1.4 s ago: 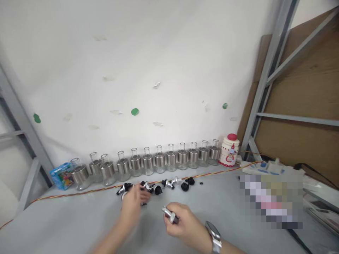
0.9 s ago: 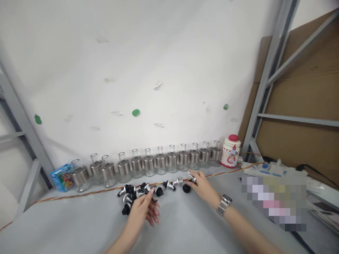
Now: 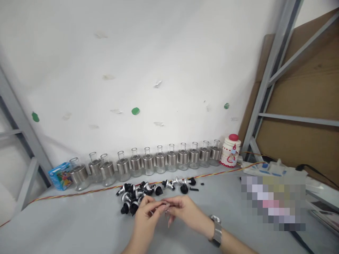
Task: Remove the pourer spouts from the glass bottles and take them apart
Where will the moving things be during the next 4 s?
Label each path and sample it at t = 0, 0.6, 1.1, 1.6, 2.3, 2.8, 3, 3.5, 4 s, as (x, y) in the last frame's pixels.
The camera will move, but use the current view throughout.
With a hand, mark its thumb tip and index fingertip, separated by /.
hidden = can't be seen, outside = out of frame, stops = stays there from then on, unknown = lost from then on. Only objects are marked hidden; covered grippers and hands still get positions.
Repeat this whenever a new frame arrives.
silver pourer spout body: hidden hidden (163, 204) (162, 207) (160, 210) (151, 203) (137, 195) (149, 198) (161, 204)
black rubber stopper: hidden hidden (162, 195) (155, 202) (154, 207) hidden hidden hidden hidden
left hand: (164, 204)/(165, 204) (158, 202)/(163, 194) (162, 198)/(164, 194) (161, 203)/(161, 200) (163, 203)/(158, 209) (150, 189)/(151, 205) (138, 182)/(143, 188) (153, 190)/(153, 196) unknown
right hand: (166, 207)/(160, 205) (194, 179)/(191, 178) (163, 222)/(161, 206) (164, 222)/(163, 218) (163, 220)/(168, 222) (163, 219)/(168, 230) (175, 200)/(175, 205) (184, 187)/(178, 179) (166, 208)/(161, 195)

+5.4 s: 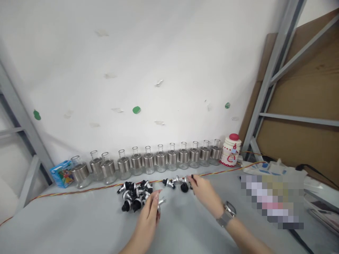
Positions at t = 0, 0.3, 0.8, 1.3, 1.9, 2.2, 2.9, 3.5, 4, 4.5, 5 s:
silver pourer spout body: hidden (161, 204) (170, 217) (167, 220) (165, 207) (167, 219) (163, 205) (173, 188) (167, 198) stops
black rubber stopper: hidden hidden (164, 217) (164, 216) (162, 208) (164, 217) (158, 208) (153, 196) hidden hidden hidden
thin black tube: (193, 179) (197, 183) (204, 189) stops
right hand: (188, 178)/(188, 185) (190, 177)/(191, 181) (171, 224)/(176, 232) (165, 227)/(171, 237) (174, 211)/(167, 208) (168, 226)/(172, 234) (170, 208)/(164, 207) (179, 193)/(172, 181) (186, 189)/(180, 184) (173, 186)/(171, 180) (174, 185)/(170, 183)

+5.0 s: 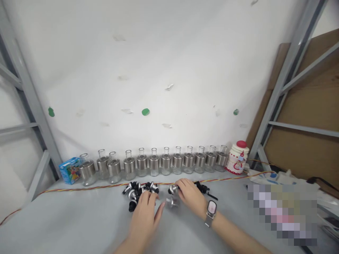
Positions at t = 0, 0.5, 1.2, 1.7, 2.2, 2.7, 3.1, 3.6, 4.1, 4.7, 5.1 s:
silver pourer spout body: (174, 189) (169, 200) (167, 210) (171, 219) (173, 226) (168, 207) (165, 204) (170, 208) (171, 219) (168, 210) (174, 220)
black rubber stopper: (170, 190) (162, 203) (160, 212) (164, 220) (166, 227) (162, 211) (161, 210) (166, 211) (166, 213) (165, 214) (170, 222)
black spout lever cap: hidden (173, 193) (173, 207) (178, 220) (181, 225) (172, 200) (167, 194) (172, 201) (174, 208) (197, 185) hidden
left hand: (161, 203)/(160, 200) (168, 207)/(167, 198) (170, 211)/(167, 209) (172, 225)/(170, 218) (177, 231)/(172, 228) (172, 213)/(167, 205) (172, 211)/(167, 205) (173, 208)/(171, 214) (182, 230)/(178, 225) (175, 216)/(170, 203) (177, 231)/(169, 199)
right hand: (180, 190)/(176, 187) (174, 207)/(168, 197) (178, 196)/(173, 190) (172, 206)/(176, 219) (177, 202)/(179, 213) (194, 184)/(189, 181) (178, 218)/(166, 197) (175, 208)/(168, 197) (176, 212)/(171, 204) (195, 184)/(196, 193) (178, 199)/(182, 216)

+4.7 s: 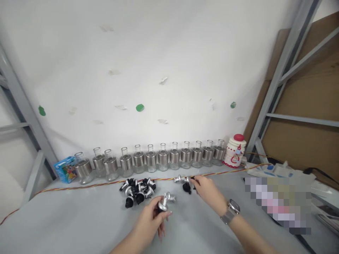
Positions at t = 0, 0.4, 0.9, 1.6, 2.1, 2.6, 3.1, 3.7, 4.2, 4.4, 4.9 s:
silver pourer spout body: (164, 205) (169, 215) (170, 211) (164, 218) (165, 211) (164, 207) (165, 205) (173, 169) (179, 173) stops
black rubber stopper: (159, 209) (164, 217) (166, 209) (162, 213) (161, 209) (161, 207) (160, 205) (157, 199) (164, 187) (160, 184) (160, 184)
left hand: (170, 211)/(166, 198) (172, 224)/(165, 194) (165, 213)/(164, 212) (162, 206)/(165, 217) (163, 200)/(162, 211) (161, 198)/(163, 210) (161, 198)/(161, 209) (158, 192)/(156, 204) (161, 201)/(163, 190) (149, 193)/(149, 186) (154, 197)/(155, 194)
right hand: (191, 179)/(192, 187) (173, 193)/(177, 210) (168, 193)/(169, 215) (169, 224)/(165, 230) (166, 214)/(171, 228) (170, 212)/(170, 223) (167, 212)/(169, 223) (182, 170)/(173, 165) (175, 198)/(168, 200) (175, 192)/(169, 192) (169, 199)/(174, 196)

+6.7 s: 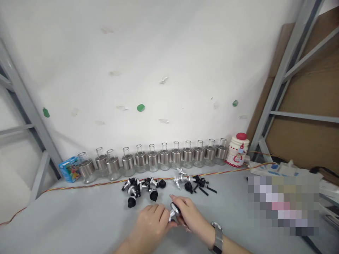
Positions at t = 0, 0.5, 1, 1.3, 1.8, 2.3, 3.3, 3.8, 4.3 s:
silver pourer spout body: (173, 211) (172, 213) (168, 213) (166, 209) (170, 219) (164, 208) (167, 210) (165, 210) (162, 209)
black rubber stopper: (177, 208) (176, 213) (172, 212) (171, 210) (174, 219) (168, 209) (171, 212) (172, 198) (172, 190)
left hand: (174, 221)/(165, 220) (168, 212)/(169, 220) (168, 203)/(167, 218) (163, 204)/(164, 216) (167, 205)/(170, 220) (160, 204)/(161, 211) (160, 206)/(161, 213) unknown
right hand: (171, 194)/(175, 209) (168, 197)/(172, 213) (171, 200)/(173, 215) (170, 199)/(172, 215) (171, 202)/(175, 223) (169, 198)/(173, 219) (168, 195)/(171, 215) (173, 201)/(172, 202) (173, 187)/(177, 192)

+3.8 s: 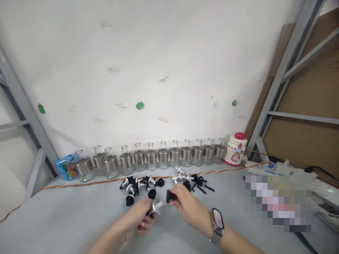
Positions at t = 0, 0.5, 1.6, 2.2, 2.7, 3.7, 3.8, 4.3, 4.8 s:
silver pourer spout body: (163, 208) (161, 208) (162, 201) (165, 213) (170, 222) (174, 192) (173, 196) (168, 214) (168, 216)
black rubber stopper: (171, 196) (171, 189) stops
right hand: (171, 200)/(170, 200) (172, 186)/(175, 190) (168, 216)/(160, 194) (164, 219)/(163, 221) (170, 217)/(167, 227) (178, 179)/(171, 194) (177, 180)/(171, 198) (167, 230)/(167, 222) (166, 224)/(166, 225)

